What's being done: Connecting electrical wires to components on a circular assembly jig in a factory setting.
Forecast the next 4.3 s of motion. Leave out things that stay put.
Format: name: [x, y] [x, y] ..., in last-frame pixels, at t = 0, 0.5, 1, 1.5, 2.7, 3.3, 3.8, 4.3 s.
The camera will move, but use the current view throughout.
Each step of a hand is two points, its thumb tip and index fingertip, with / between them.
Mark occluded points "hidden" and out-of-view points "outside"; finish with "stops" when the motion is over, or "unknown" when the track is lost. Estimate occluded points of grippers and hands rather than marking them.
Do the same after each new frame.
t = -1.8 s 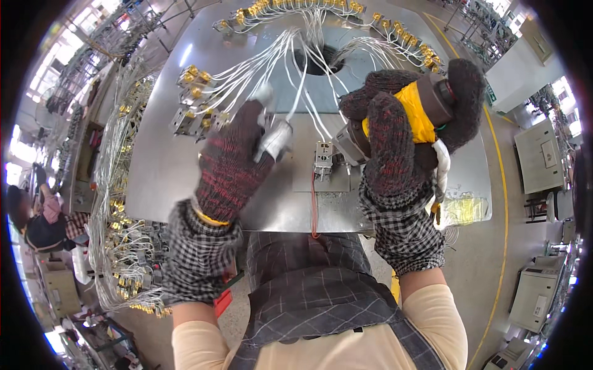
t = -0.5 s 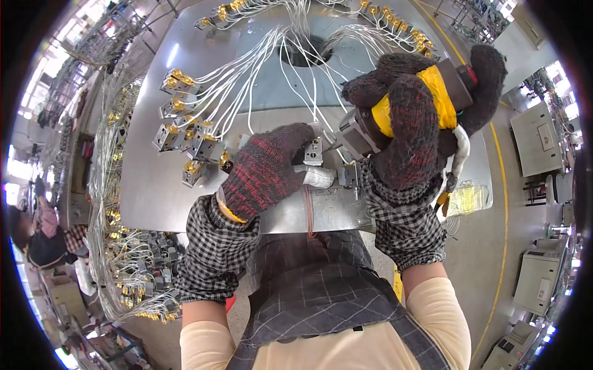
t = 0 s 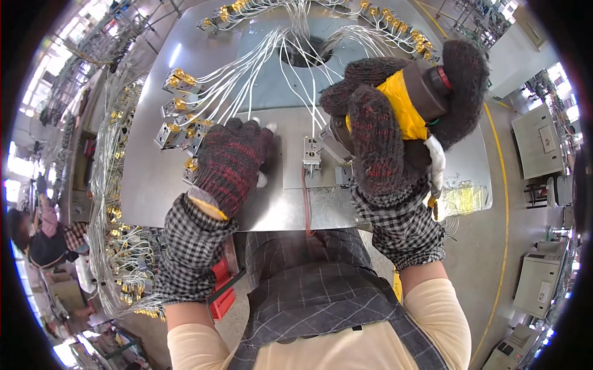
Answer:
electric screwdriver with yellow tape: [394, 106] [434, 104] [401, 106] [391, 111] [442, 107] [397, 109] [393, 107] [388, 105]
metal thermostat with white lead: [312, 152] [350, 153] [337, 163] [337, 163] hidden hidden hidden hidden
metal thermostat with white lead: hidden [320, 137] [305, 149] [315, 149] [347, 151] hidden hidden hidden
left hand: [259, 179]/[264, 137] [328, 169]/[322, 112] [314, 175]/[305, 129] [323, 178]/[311, 131] [317, 169]/[310, 121] [323, 172]/[311, 130] [286, 188]/[269, 146] [276, 197]/[265, 153]
right hand: [410, 124]/[451, 59] [446, 91]/[472, 47] [450, 114]/[475, 58] [395, 102]/[460, 51] [458, 86]/[510, 75] [410, 92]/[465, 51] [340, 89]/[380, 32] [368, 84]/[422, 34]

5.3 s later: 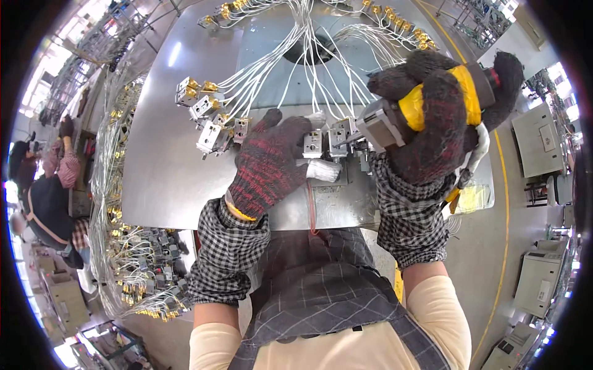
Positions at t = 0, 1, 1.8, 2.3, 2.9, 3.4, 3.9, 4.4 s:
electric screwdriver with yellow tape: [428, 105] [407, 94] [409, 113] [402, 109] [421, 106] [409, 115] [373, 111] [402, 122]
metal thermostat with white lead: [313, 143] [361, 143] hidden hidden hidden hidden hidden hidden
metal thermostat with white lead: hidden [306, 151] [321, 153] [349, 171] [349, 171] [349, 171] hidden hidden
metal thermostat with white lead: [211, 137] [211, 137] [211, 137] [211, 137] [211, 137] [211, 137] [266, 145] [320, 155]
left hand: [331, 171]/[316, 120] [323, 177]/[310, 124] [332, 180]/[316, 134] [296, 181]/[287, 140] [322, 171]/[320, 132] [325, 173]/[322, 127] [285, 171]/[276, 126] [329, 174]/[313, 136]
right hand: [456, 81]/[452, 35] [379, 82]/[427, 27] [435, 113]/[474, 56] [376, 93]/[444, 51] [455, 105]/[494, 56] [413, 106]/[469, 59] [344, 99]/[352, 63] [364, 104]/[407, 49]

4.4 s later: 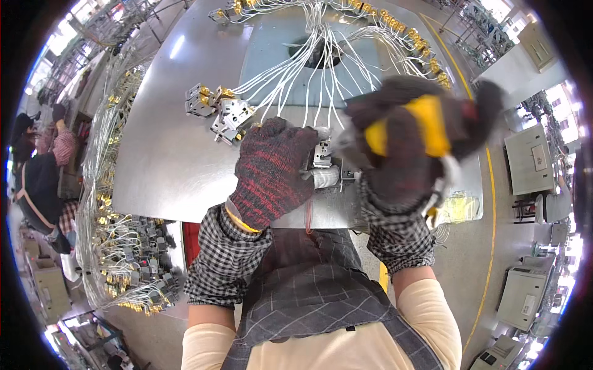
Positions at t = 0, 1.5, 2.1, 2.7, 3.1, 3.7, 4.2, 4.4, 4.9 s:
electric screwdriver with yellow tape: [408, 128] [433, 121] [424, 119] [408, 119] [446, 119] [410, 115] [404, 118] [430, 114] [418, 117]
metal thermostat with white lead: [322, 154] [350, 160] [350, 160] hidden hidden hidden hidden hidden hidden
metal thermostat with white lead: hidden [307, 144] [321, 151] [320, 150] [359, 160] hidden hidden hidden hidden
metal thermostat with white lead: [235, 111] [235, 111] [235, 111] [296, 131] [326, 142] [319, 149] [317, 151] [339, 160] [341, 164]
metal thermostat with white lead: hidden hidden hidden hidden hidden hidden [277, 151] [301, 147] [320, 151]
left hand: [327, 175]/[315, 136] [303, 170]/[298, 123] [328, 173]/[317, 133] [262, 121]/[259, 88] [330, 171]/[324, 121] [322, 178]/[317, 131] [285, 166]/[280, 135] [318, 165]/[308, 118] [332, 176]/[320, 133]
right hand: [375, 107]/[418, 61] [488, 140]/[519, 87] [451, 119]/[495, 78] [407, 97]/[450, 67] [455, 108]/[509, 86] [388, 104]/[412, 58] [347, 110]/[343, 75] [433, 102]/[477, 59] [441, 99]/[475, 64]

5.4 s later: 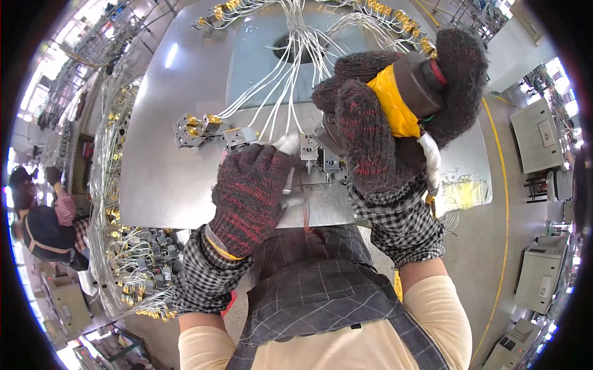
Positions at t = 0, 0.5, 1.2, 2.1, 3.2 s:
electric screwdriver with yellow tape: [387, 102] [381, 102] [418, 97] [397, 110] [371, 166]
metal thermostat with white lead: [309, 148] [309, 148] [325, 143] hidden hidden
metal thermostat with white lead: hidden [272, 175] [302, 148] [310, 150] hidden
left hand: [304, 197]/[287, 155] [287, 203]/[284, 146] [322, 173]/[307, 124] [292, 170]/[285, 126] [276, 171]/[274, 129]
right hand: [342, 86]/[353, 48] [320, 101]/[316, 72] [438, 91]/[460, 51] [374, 98]/[330, 87] [351, 162]/[358, 110]

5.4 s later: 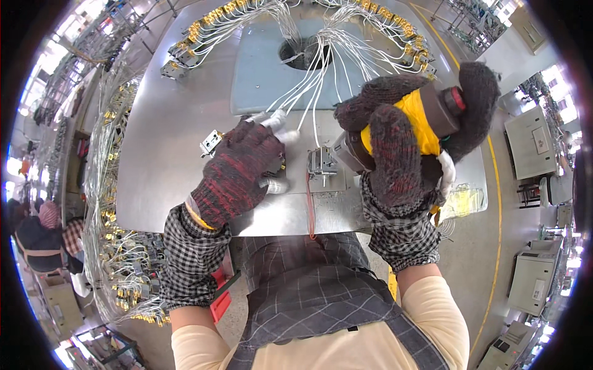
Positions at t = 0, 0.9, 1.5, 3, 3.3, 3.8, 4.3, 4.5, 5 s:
electric screwdriver with yellow tape: [400, 128] [427, 134] [396, 124] [414, 119] [404, 119] [408, 117] [403, 122] [403, 120] [432, 117]
metal thermostat with white lead: hidden hidden [287, 148] [324, 158] [320, 160] stops
metal thermostat with white lead: hidden hidden hidden hidden hidden [266, 170] [266, 170] [266, 170] [287, 168]
left hand: [284, 180]/[291, 133] [283, 150]/[296, 121] [300, 166]/[283, 123] [315, 173]/[318, 139] [277, 168]/[279, 121] [243, 142]/[254, 124] [258, 164]/[264, 137] [260, 173]/[272, 140] [306, 187]/[298, 135]
right hand: [427, 111]/[450, 92] [438, 126]/[486, 83] [395, 107]/[465, 63] [439, 110]/[489, 63] [380, 114]/[440, 52] [374, 97]/[459, 52] [381, 95]/[465, 56] [388, 98]/[468, 58] [435, 93]/[495, 68]

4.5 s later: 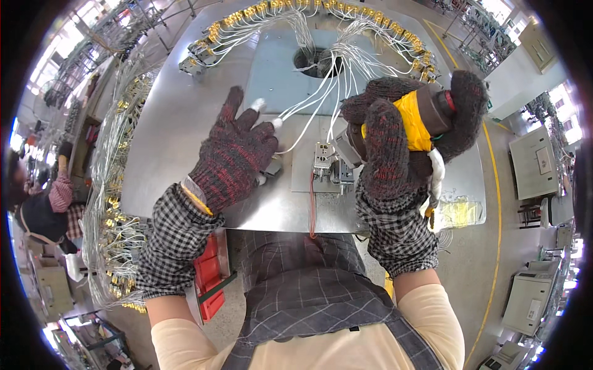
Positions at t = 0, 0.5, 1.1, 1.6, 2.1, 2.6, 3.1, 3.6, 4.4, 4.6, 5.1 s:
electric screwdriver with yellow tape: [401, 123] [428, 122] [405, 122] [395, 125] [409, 125] [432, 117] [412, 121] [405, 121] [442, 116] [427, 118] [404, 121]
metal thermostat with white lead: [271, 168] [294, 166] [323, 158] [329, 157] [332, 158] [332, 158] hidden hidden hidden hidden hidden
metal thermostat with white lead: hidden hidden hidden hidden [322, 139] [337, 146] [322, 158] [323, 157] [359, 158] [345, 150] hidden
metal thermostat with white lead: hidden hidden hidden hidden hidden hidden hidden hidden [328, 161] [314, 154] [324, 157]
left hand: [267, 170]/[281, 140] [310, 184]/[306, 135] [322, 173]/[322, 147] [316, 176]/[315, 132] [300, 164]/[303, 137] [327, 173]/[330, 133] [321, 176]/[326, 136] [331, 180]/[321, 139] [332, 182]/[329, 140] [326, 178]/[312, 136] [337, 186]/[320, 137]
right hand: [388, 102]/[462, 69] [430, 100]/[488, 78] [401, 107]/[472, 68] [395, 101]/[457, 77] [428, 120]/[424, 80] [462, 117]/[459, 74] [417, 105]/[477, 69] [397, 106]/[462, 66] [459, 100]/[497, 85] [433, 102]/[486, 77] [393, 97]/[445, 61]

